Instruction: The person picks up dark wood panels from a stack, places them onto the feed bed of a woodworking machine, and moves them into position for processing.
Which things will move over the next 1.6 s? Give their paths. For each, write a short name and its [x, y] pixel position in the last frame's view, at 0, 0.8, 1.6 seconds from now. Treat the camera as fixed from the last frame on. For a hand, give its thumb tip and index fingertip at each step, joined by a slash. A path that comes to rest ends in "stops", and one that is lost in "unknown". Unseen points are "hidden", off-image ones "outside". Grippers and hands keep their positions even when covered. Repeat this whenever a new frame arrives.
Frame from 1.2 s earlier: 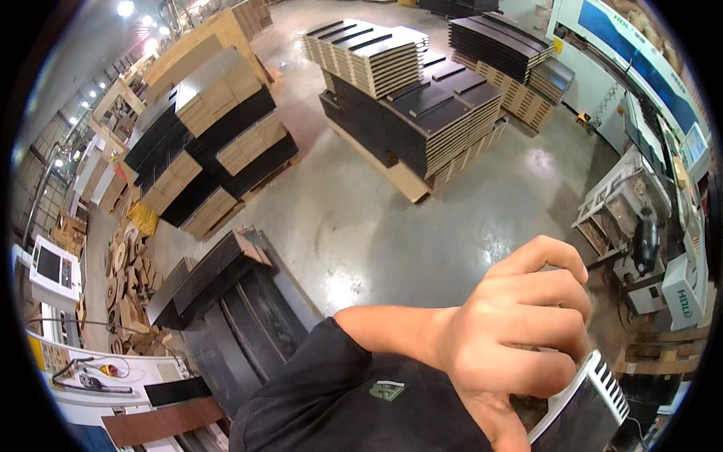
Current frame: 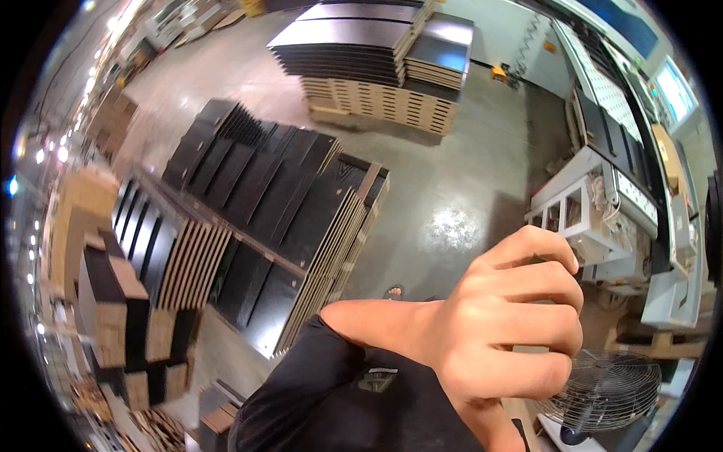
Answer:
left hand: outside/[543, 359] [540, 56]/[536, 63] [485, 73]/[483, 75]
right hand: [490, 281]/[496, 278] [534, 177]/[533, 181] [535, 145]/[532, 147]

